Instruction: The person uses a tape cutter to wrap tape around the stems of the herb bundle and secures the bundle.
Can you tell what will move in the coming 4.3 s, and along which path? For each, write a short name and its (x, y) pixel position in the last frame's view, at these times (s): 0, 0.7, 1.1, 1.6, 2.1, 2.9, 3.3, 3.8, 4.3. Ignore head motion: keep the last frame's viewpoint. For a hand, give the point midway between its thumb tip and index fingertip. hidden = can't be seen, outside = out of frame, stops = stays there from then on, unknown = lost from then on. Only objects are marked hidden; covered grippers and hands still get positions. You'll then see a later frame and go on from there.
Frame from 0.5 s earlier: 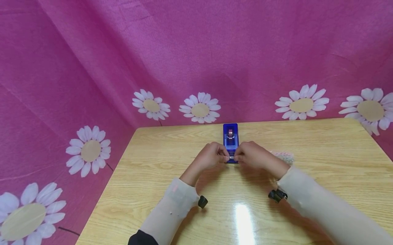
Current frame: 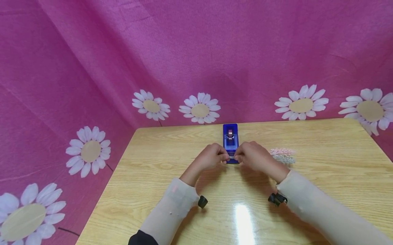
right hand: (236, 158) (239, 158) (237, 157) (238, 157) (237, 157) (233, 133) stops

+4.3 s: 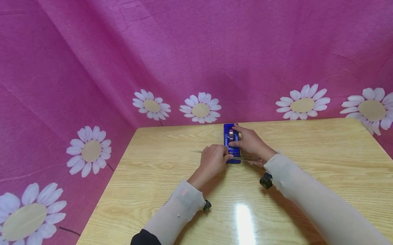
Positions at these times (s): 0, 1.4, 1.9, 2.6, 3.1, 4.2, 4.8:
pink and green herb bundle: (246, 160) (246, 164) (246, 165) (246, 166) (244, 168) (211, 170) (191, 164)
left hand: (231, 156) (231, 158) (233, 158) (233, 161) (227, 165) (196, 174) (178, 172)

